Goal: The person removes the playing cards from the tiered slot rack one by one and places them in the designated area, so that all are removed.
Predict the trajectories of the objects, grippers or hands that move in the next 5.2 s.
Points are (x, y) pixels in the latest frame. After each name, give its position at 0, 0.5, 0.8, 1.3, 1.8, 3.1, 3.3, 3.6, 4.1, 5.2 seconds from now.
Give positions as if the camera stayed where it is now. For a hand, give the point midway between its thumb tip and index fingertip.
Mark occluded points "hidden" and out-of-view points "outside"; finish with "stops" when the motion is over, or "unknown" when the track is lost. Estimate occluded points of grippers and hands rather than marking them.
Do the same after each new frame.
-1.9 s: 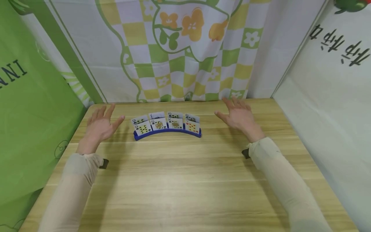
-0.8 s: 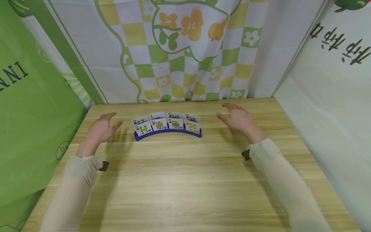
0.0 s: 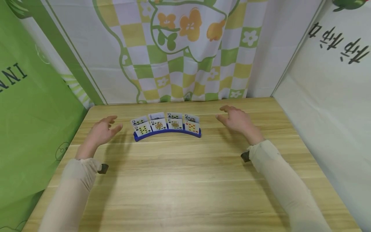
left hand: (124, 120) (125, 123) (127, 125) (129, 128) (130, 131) (134, 135) (135, 135) (136, 136) stops
right hand: (221, 112) (219, 114) (218, 117) (216, 121) (211, 123) (206, 125) (205, 125) (205, 126) (203, 125) (200, 125)

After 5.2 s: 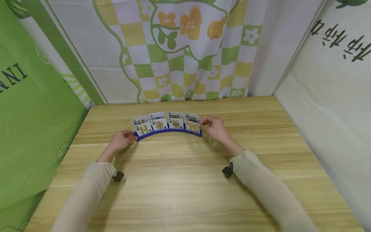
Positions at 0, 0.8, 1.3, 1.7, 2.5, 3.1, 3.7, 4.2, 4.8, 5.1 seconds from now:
seven of hearts playing card: (193, 128) (195, 127) (202, 129) (208, 128) (214, 120) (215, 120) (215, 122) (216, 123) stops
right hand: (201, 125) (205, 121) (210, 121) (215, 118) (222, 111) (223, 109) (223, 113) (225, 117) stops

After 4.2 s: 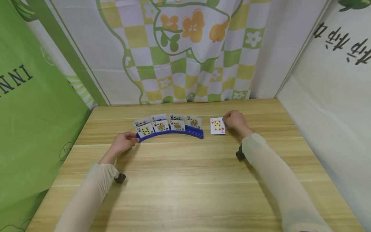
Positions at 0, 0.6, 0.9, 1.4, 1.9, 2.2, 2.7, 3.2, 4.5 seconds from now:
right hand: (226, 119) (228, 119) (227, 118) (224, 117) (221, 118) (220, 119) (215, 120) (212, 120) (203, 121)

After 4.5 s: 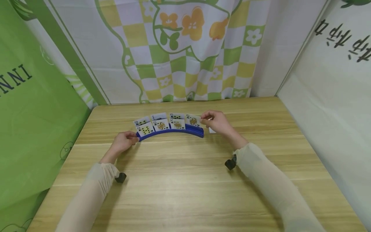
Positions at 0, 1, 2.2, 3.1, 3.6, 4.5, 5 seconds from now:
queen of clubs playing card: (194, 121) (196, 119) (211, 116) (223, 116) (228, 117) (230, 122) (231, 124)
right hand: (203, 120) (206, 114) (218, 108) (230, 108) (236, 109) (238, 115) (240, 118)

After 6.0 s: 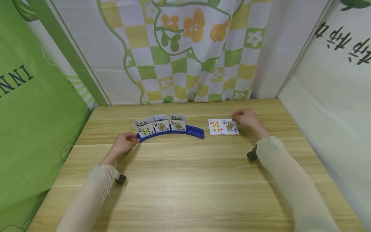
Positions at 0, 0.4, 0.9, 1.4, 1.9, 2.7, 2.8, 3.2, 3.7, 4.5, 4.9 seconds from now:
right hand: (235, 116) (231, 115) (223, 116) (217, 118) (211, 119) (202, 122) (201, 122) (196, 123) (193, 123) (188, 122) (187, 124)

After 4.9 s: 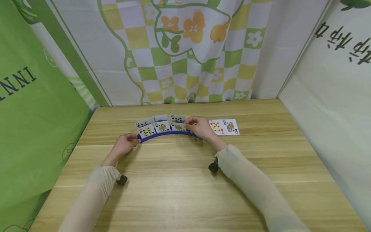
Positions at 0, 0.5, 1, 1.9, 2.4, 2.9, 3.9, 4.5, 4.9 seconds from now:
king of spades playing card: (179, 128) (181, 128) (186, 130) (197, 127) (204, 123) (212, 121) (228, 119) (236, 119) (242, 120)
right hand: (187, 125) (189, 122) (193, 121) (204, 117) (212, 114) (220, 112) (237, 110) (245, 110) (250, 111)

